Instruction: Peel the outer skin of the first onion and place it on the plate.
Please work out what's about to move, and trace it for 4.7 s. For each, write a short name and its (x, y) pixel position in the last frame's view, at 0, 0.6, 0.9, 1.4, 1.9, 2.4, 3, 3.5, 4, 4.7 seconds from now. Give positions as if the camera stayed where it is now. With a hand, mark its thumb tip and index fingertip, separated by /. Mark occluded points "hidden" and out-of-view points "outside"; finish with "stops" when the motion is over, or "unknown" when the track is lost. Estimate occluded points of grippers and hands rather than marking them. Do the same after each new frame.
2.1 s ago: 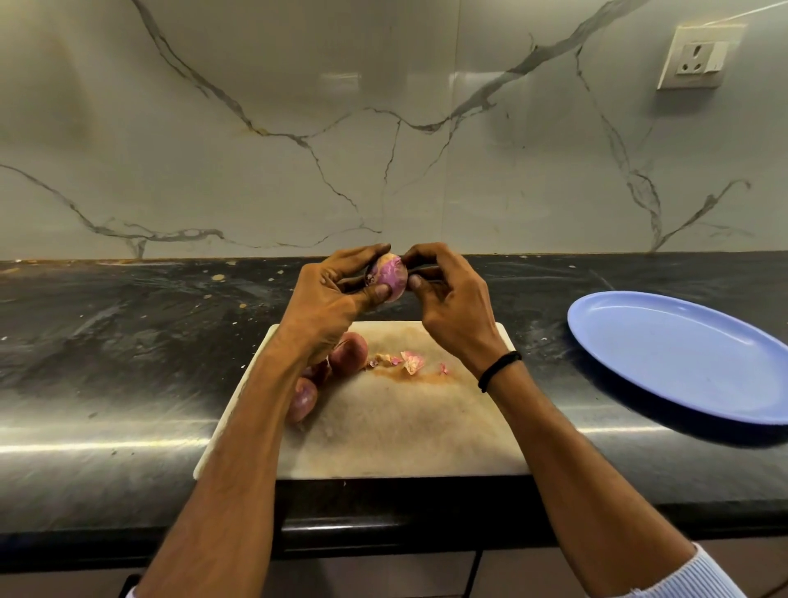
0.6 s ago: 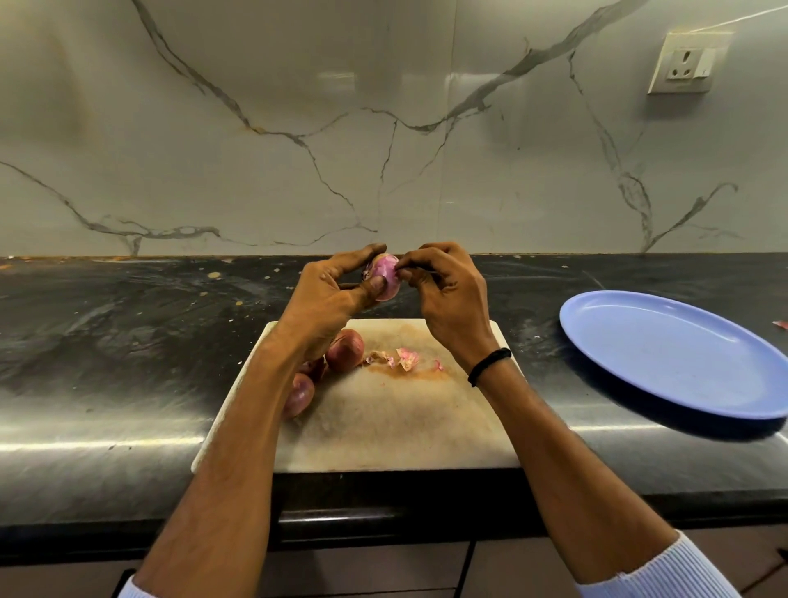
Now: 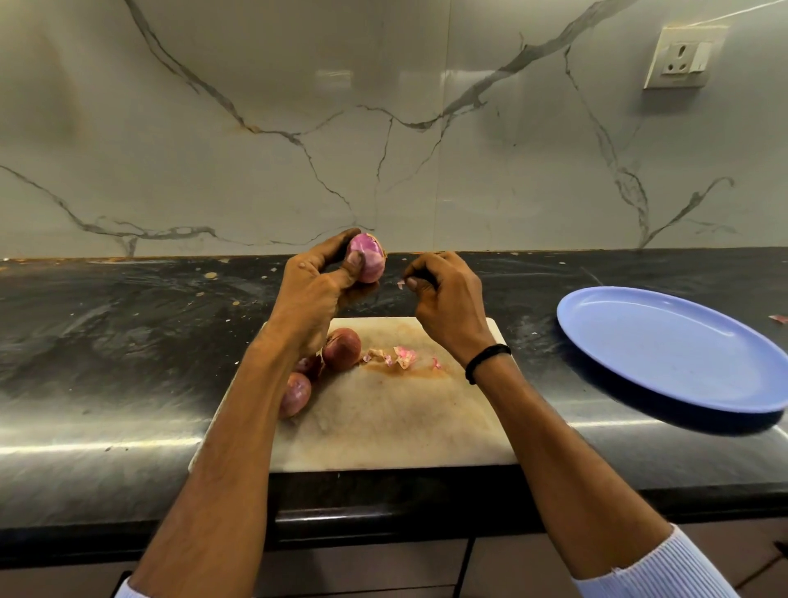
partly peeled red onion: (366, 258) (371, 264) (372, 265) (371, 262) (385, 267) stops
left hand: (360, 259)/(362, 236) (376, 272)/(369, 240) (379, 276)/(370, 242) (372, 263)/(364, 238) (367, 255)/(363, 244) (374, 264)/(373, 256) (370, 277)/(375, 255) (371, 279)/(378, 253) stops
right hand: (417, 279)/(409, 277) (384, 286)/(393, 252) (388, 282)/(396, 254) (393, 277)/(397, 261) (379, 289)/(396, 241) (381, 290)/(402, 245) (381, 291)/(402, 251) stops

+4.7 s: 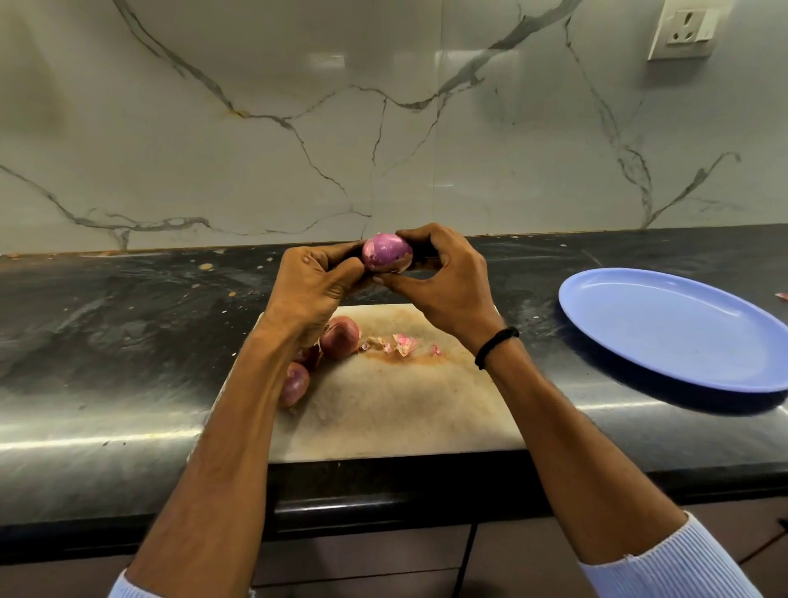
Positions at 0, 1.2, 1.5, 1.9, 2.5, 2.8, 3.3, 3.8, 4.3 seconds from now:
partly peeled red onion: (387, 254) (398, 252) (396, 250) (399, 250) (396, 246) (403, 244) (399, 249) (403, 246) (398, 252)
left hand: (364, 270)/(372, 239) (375, 248)/(369, 234) (367, 244)/(365, 234) (382, 244)/(370, 229) (354, 236)/(353, 231) (353, 239)/(344, 225) (367, 239)/(364, 229) (356, 257)/(353, 246) (385, 257)/(376, 243)
right hand: (380, 275)/(402, 237) (381, 275)/(408, 230) (379, 274)/(406, 229) (381, 273)/(409, 230) (382, 270)/(409, 223) (386, 267)/(416, 220) (381, 271)/(411, 227) (387, 270)/(413, 225) (383, 271)/(408, 232)

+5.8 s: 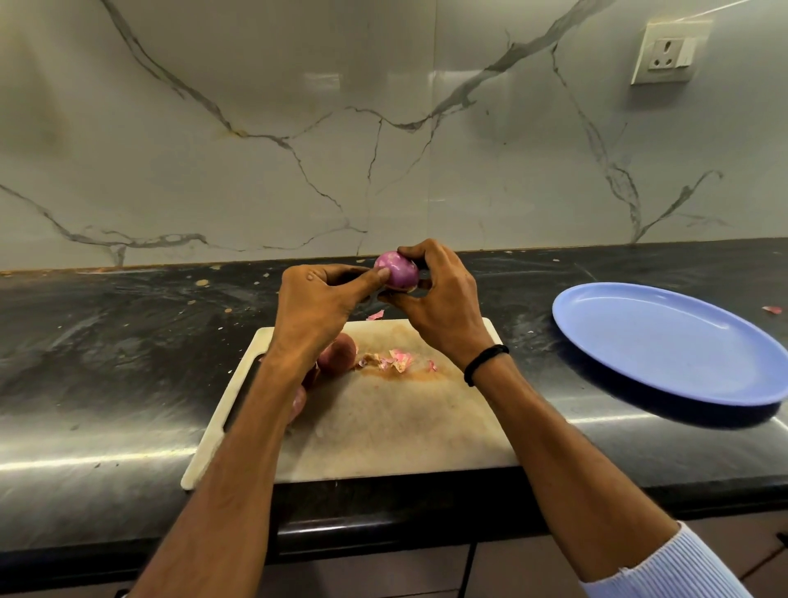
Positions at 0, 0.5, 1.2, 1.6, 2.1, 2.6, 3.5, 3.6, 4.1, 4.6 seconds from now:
left hand: (384, 272)/(377, 264) (369, 271)/(366, 265) (371, 268)/(368, 251) (367, 269)/(365, 256) (355, 281)/(352, 267) (362, 266)/(363, 255) (372, 267)/(368, 255) (369, 267)/(368, 256) (358, 253)/(359, 251) (362, 270)/(367, 277)

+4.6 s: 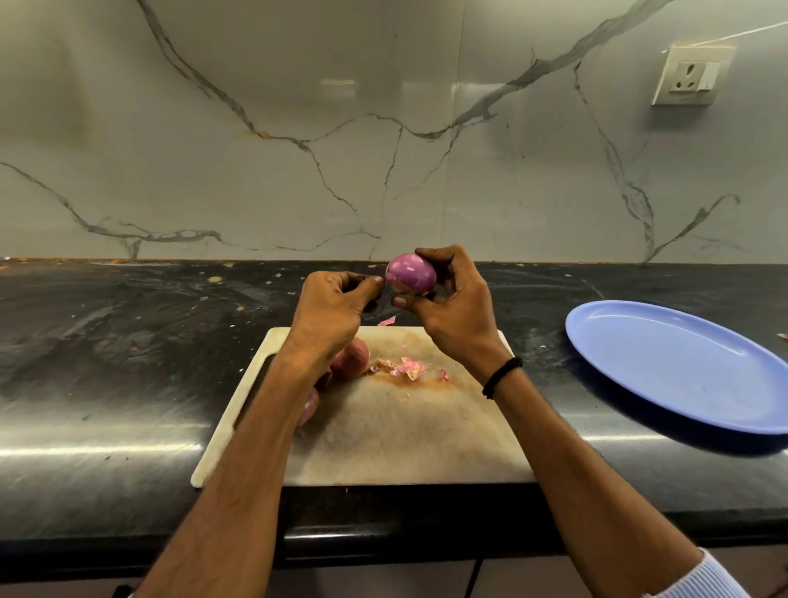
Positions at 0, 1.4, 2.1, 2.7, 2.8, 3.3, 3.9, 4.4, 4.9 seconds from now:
partly peeled red onion: (410, 274) (400, 288) (400, 291) (400, 288) (402, 284) (400, 291) (403, 283) (404, 279) (401, 289)
left hand: (381, 276)/(386, 283) (381, 280)/(385, 265) (382, 280)/(383, 270) (381, 274)/(384, 282) (378, 279)/(378, 281) (383, 278)/(386, 295) (376, 283)/(379, 276) (379, 275)/(378, 273) (387, 283)/(389, 287)
right hand: (391, 299)/(420, 255) (390, 317)/(411, 271) (389, 321)/(409, 275) (389, 316)/(410, 272) (392, 314)/(415, 270) (391, 320)/(410, 276) (395, 313)/(419, 269) (394, 313)/(408, 248) (392, 319)/(402, 270)

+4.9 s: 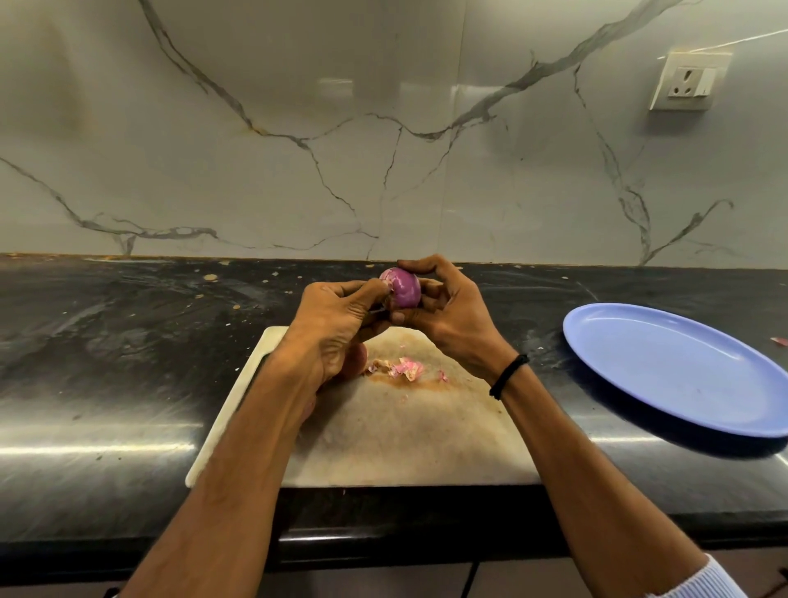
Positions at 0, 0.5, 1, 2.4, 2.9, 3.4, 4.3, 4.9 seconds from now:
partly peeled red onion: (400, 289) (399, 290) (401, 287) (397, 282) (410, 270) (404, 278) stops
left hand: (387, 282)/(388, 287) (384, 289)/(389, 286) (386, 289)/(387, 283) (372, 274)/(373, 274) (384, 273)/(382, 279) (389, 282)/(388, 283) (384, 287)/(385, 281) (388, 290)/(388, 282)
right hand: (391, 319)/(402, 270) (393, 320)/(402, 271) (395, 318)/(404, 269) (410, 293)/(405, 260) (421, 282)/(419, 249) (412, 295)/(415, 257) (415, 289)/(418, 252) (418, 290)/(417, 253)

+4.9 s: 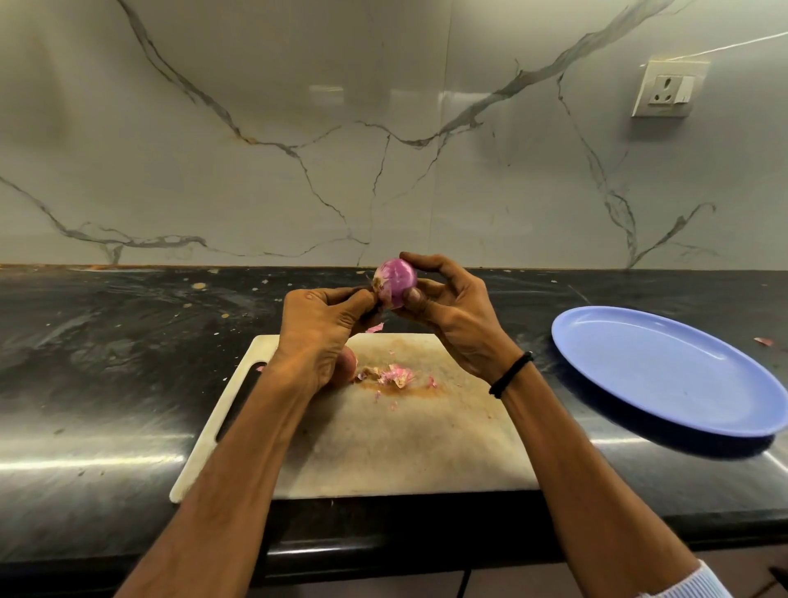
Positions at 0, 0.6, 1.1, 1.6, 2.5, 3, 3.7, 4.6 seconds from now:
left hand: (375, 297)/(375, 289) (376, 294)/(374, 291) (382, 290)/(380, 285) (374, 295)/(375, 283) (392, 302)/(385, 286) (380, 304)/(375, 287) (382, 306)/(376, 293) (385, 291)/(384, 272)
right hand: (405, 297)/(404, 260) (402, 302)/(402, 266) (405, 297)/(403, 263) (413, 290)/(407, 260) (412, 294)/(410, 266) (414, 294)/(408, 268) (413, 298)/(408, 273) (413, 294)/(409, 277)

